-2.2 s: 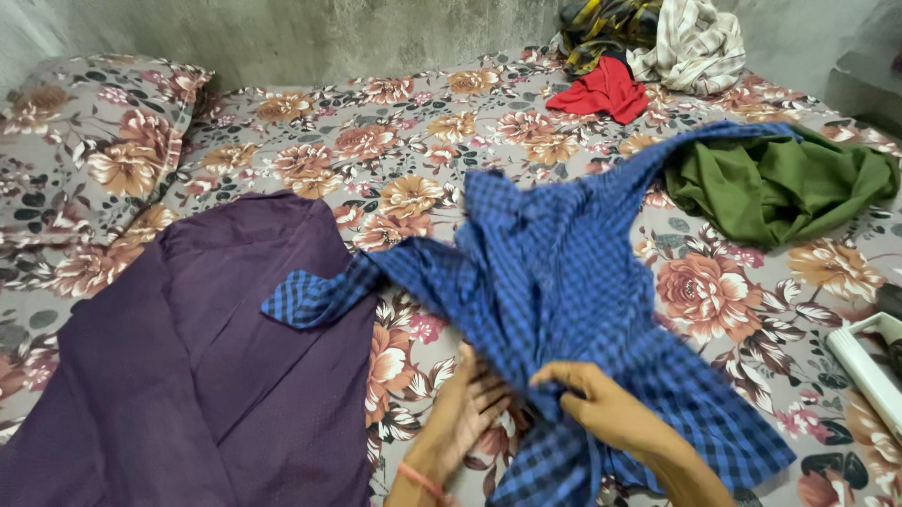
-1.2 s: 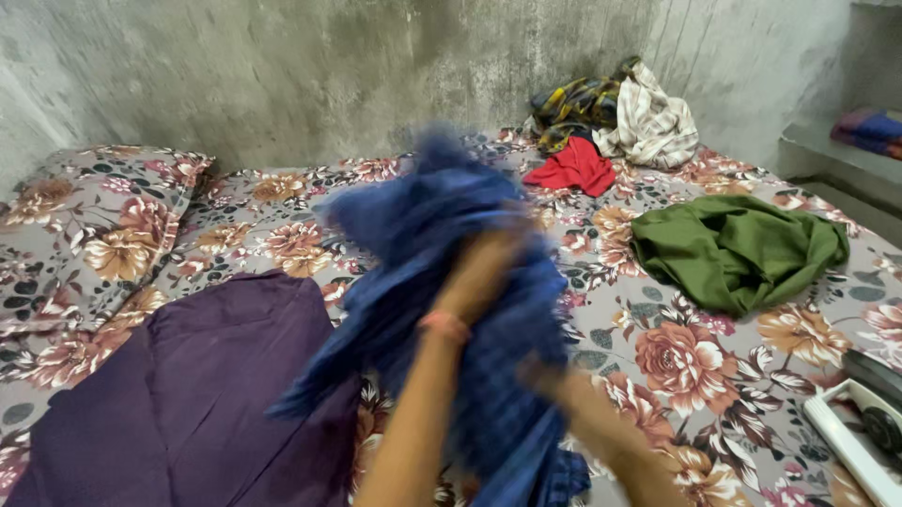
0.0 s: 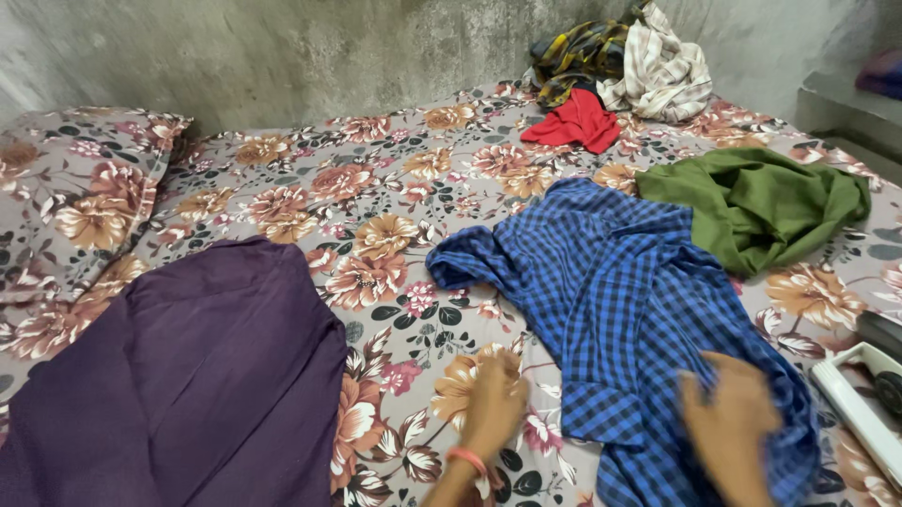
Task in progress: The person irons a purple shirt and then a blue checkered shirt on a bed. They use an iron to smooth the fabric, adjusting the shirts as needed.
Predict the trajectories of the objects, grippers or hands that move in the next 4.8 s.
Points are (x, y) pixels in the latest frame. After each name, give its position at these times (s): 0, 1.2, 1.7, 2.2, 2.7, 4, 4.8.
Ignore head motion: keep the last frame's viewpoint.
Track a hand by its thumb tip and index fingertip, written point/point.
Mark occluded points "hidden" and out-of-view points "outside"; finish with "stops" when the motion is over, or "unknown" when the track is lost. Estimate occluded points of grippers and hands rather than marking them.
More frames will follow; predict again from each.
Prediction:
blue checkered shirt: (634, 317) (476, 334) (526, 346) (500, 344) (532, 379) (503, 346) (502, 328)
left hand: (525, 377)/(517, 359) (168, 320)/(160, 310) (409, 348)/(395, 336) (480, 438)/(459, 427) (389, 480)/(403, 457) (394, 485)/(403, 478) (447, 354)/(397, 342)
right hand: (685, 377)/(709, 359) (579, 380)/(552, 359) (697, 163)/(697, 165) (625, 377)/(635, 370) (731, 427)/(717, 416) (725, 421)/(692, 413) (581, 378)/(596, 323)

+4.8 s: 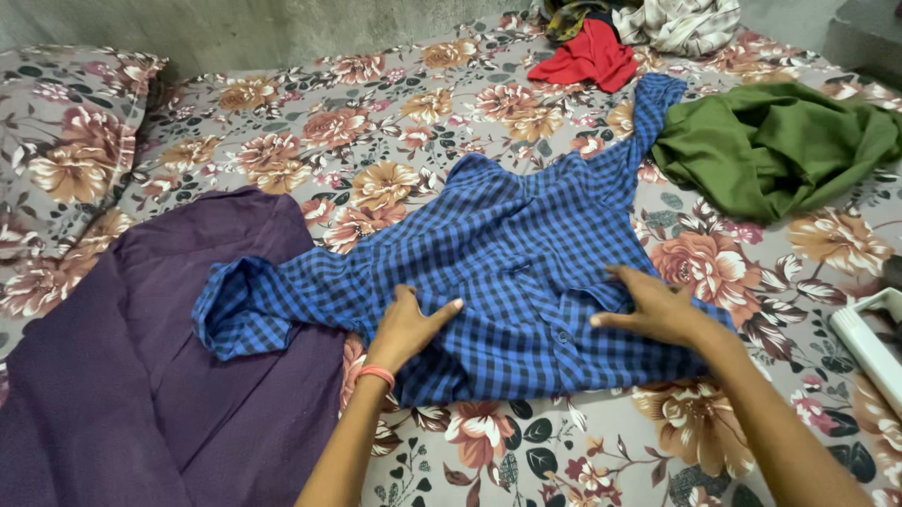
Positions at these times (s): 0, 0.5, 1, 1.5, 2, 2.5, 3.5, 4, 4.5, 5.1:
blue checkered shirt: (514, 275) (522, 310) (551, 391) (556, 418) (560, 430) (556, 419) (565, 382) (538, 357) (515, 370) (484, 294)
left hand: (456, 300)/(404, 289) (470, 506)/(500, 460) outside outside outside outside outside (518, 389)/(502, 342) (400, 300)/(378, 293) (365, 196)/(343, 192)
right hand: (595, 326)/(612, 270) (704, 446)/(685, 421) outside outside outside outside/(759, 506) outside (597, 375)/(615, 340) (532, 230)/(556, 227) (475, 140)/(487, 139)

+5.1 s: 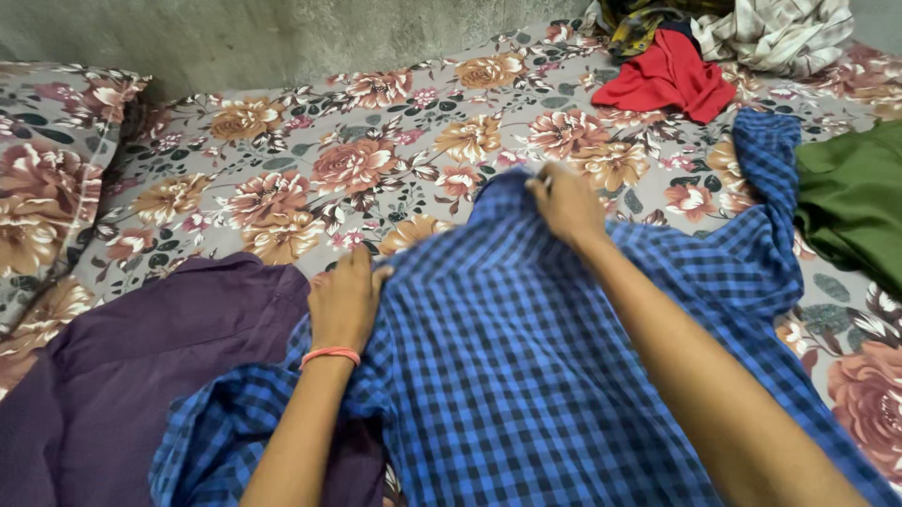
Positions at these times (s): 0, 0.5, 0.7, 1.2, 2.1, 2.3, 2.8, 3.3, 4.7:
blue checkered shirt: (543, 387) (528, 366) (531, 368) (546, 382) outside outside outside outside outside
left hand: (391, 268)/(360, 262) (357, 268)/(343, 270) (364, 269)/(348, 264) (415, 331)/(384, 295) outside outside outside outside outside
right hand: (531, 186)/(544, 184) (615, 201)/(626, 199) (612, 203)/(623, 192) (644, 293)/(667, 251) outside outside outside outside outside

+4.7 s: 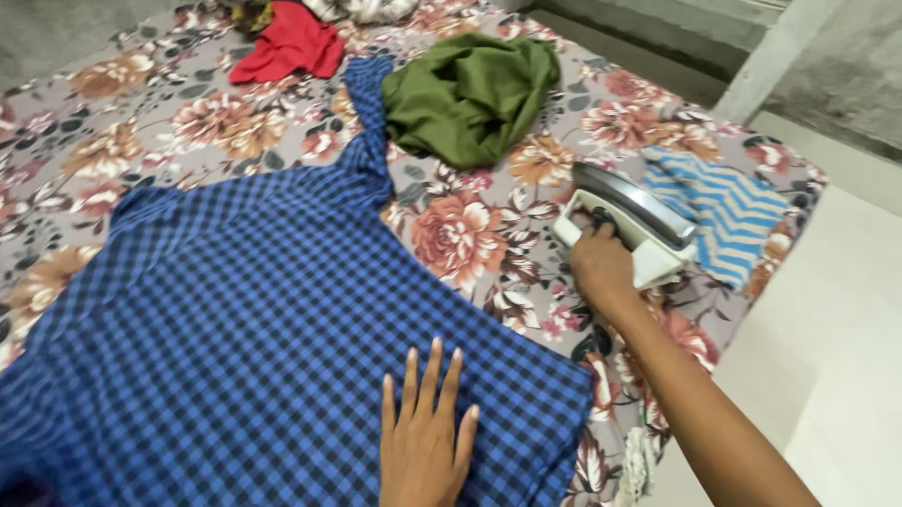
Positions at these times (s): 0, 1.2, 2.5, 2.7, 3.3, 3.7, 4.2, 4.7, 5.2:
white clothes iron: (627, 225) (442, 398) (487, 340) (536, 377) (547, 367) (548, 425) (381, 400) (435, 435) (402, 392)
left hand: (472, 414)/(453, 358) (401, 441)/(362, 391) (395, 442)/(362, 393) (390, 445)/(357, 395) (391, 447)/(360, 398) (380, 449)/(344, 401) (368, 443)/(316, 407) stops
right hand: (587, 251)/(593, 243) (436, 374)/(414, 310) (482, 314)/(473, 263) (539, 352)/(527, 296) (548, 340)/(538, 282) (542, 403)/(526, 337) (375, 370)/(357, 311) (436, 414)/(423, 345) (389, 362)/(377, 304)

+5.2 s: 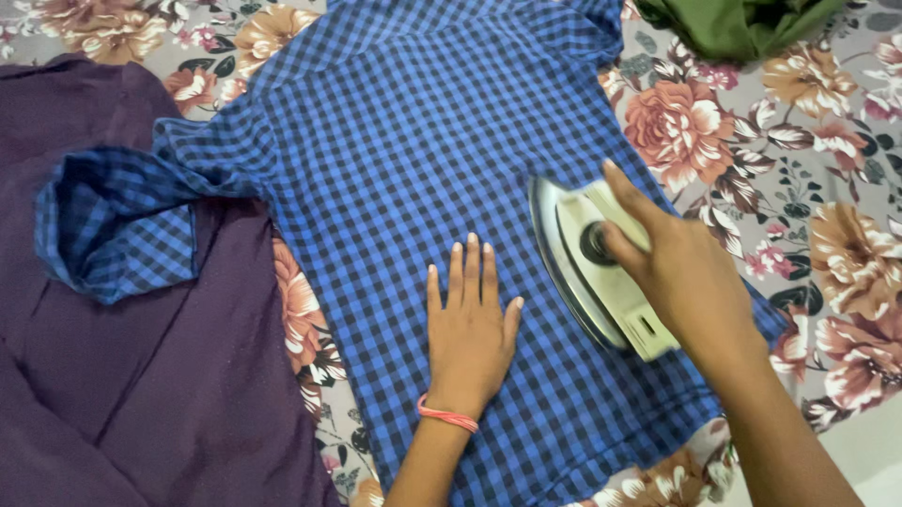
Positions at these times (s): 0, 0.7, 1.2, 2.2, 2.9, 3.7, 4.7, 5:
white clothes iron: (602, 265) (644, 319) (683, 346) (725, 366) (572, 356) (530, 391) (480, 399) (406, 316)
left hand: (520, 299)/(484, 246) (517, 302)/(481, 249) (516, 306)/(481, 253) (514, 307)/(480, 254) (483, 305)/(452, 259) (417, 313)/(374, 275) (396, 349)/(355, 306) (390, 353)/(350, 313)
right hand: (601, 230)/(609, 166) (656, 297)/(676, 227) (695, 322)/(719, 253) (746, 340)/(784, 276) (572, 335)/(581, 253) (537, 381)/(541, 299) (492, 394)/(488, 313) (396, 293)/(389, 217)

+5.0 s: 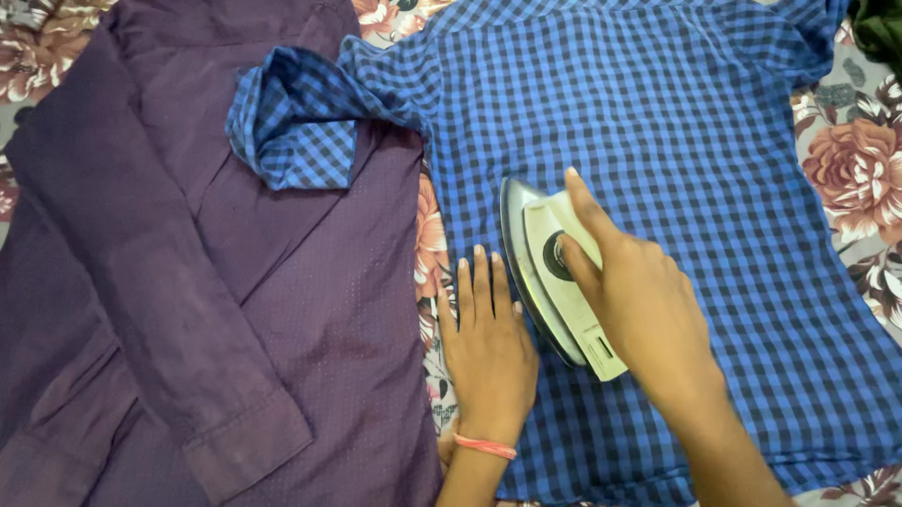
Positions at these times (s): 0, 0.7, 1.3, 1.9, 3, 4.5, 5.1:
white clothes iron: (561, 273) (537, 335) (578, 438) (586, 438) (563, 452) (671, 342) (705, 383)
left hand: (517, 307)/(492, 258) (483, 340)/(433, 296) (473, 377)/(431, 329) (491, 408)/(444, 346) (489, 470)/(461, 457) (578, 334)/(557, 276) (579, 335)/(557, 277)
right hand: (560, 248)/(574, 173) (541, 319)/(546, 234) (597, 450)/(584, 366) (598, 453)/(575, 363) (589, 476)/(548, 390) (687, 326)/(701, 250) (726, 382)/(747, 303)

